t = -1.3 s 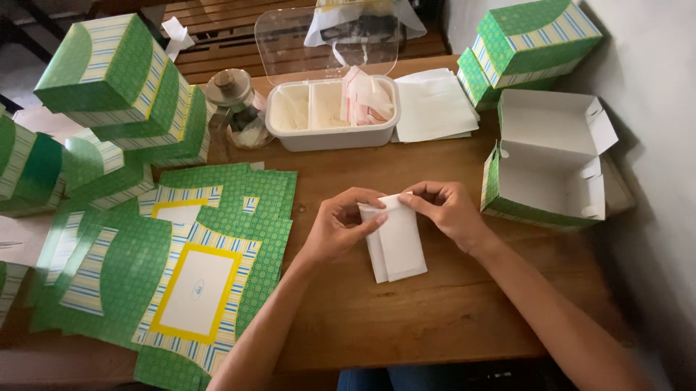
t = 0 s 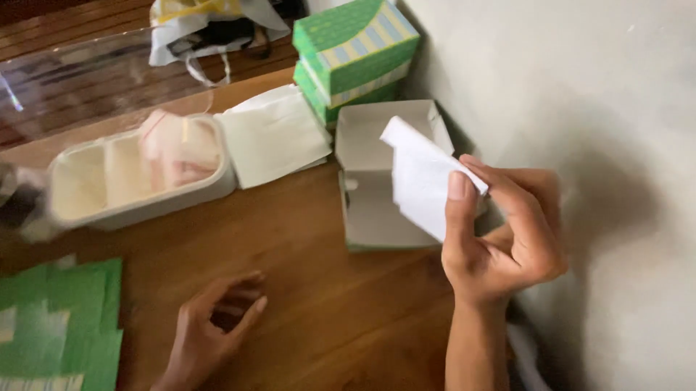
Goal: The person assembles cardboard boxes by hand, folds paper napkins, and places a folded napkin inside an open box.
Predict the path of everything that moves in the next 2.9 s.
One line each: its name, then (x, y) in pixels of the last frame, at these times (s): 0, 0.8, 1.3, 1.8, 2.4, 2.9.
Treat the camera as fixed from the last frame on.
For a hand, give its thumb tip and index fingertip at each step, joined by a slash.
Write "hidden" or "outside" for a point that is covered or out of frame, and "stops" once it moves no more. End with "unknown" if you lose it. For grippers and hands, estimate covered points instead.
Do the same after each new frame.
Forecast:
folded white paper napkin: (426, 177) (413, 205) (392, 221) (366, 238) (403, 229) (322, 269)
open green cardboard box with white interior: (386, 177) (386, 177) (386, 177) (386, 177) (391, 195) (345, 217)
left hand: (263, 307)/(260, 279) (360, 275)/(343, 186) (352, 276)/(348, 191) (354, 283)/(339, 190) (358, 282)/(333, 191) (328, 312)/(286, 212)
right hand: (458, 179)/(466, 177) (367, 231)/(359, 228) (366, 249)/(375, 259) (357, 223)/(341, 210) (345, 233)/(331, 209) (313, 260)/(305, 261)

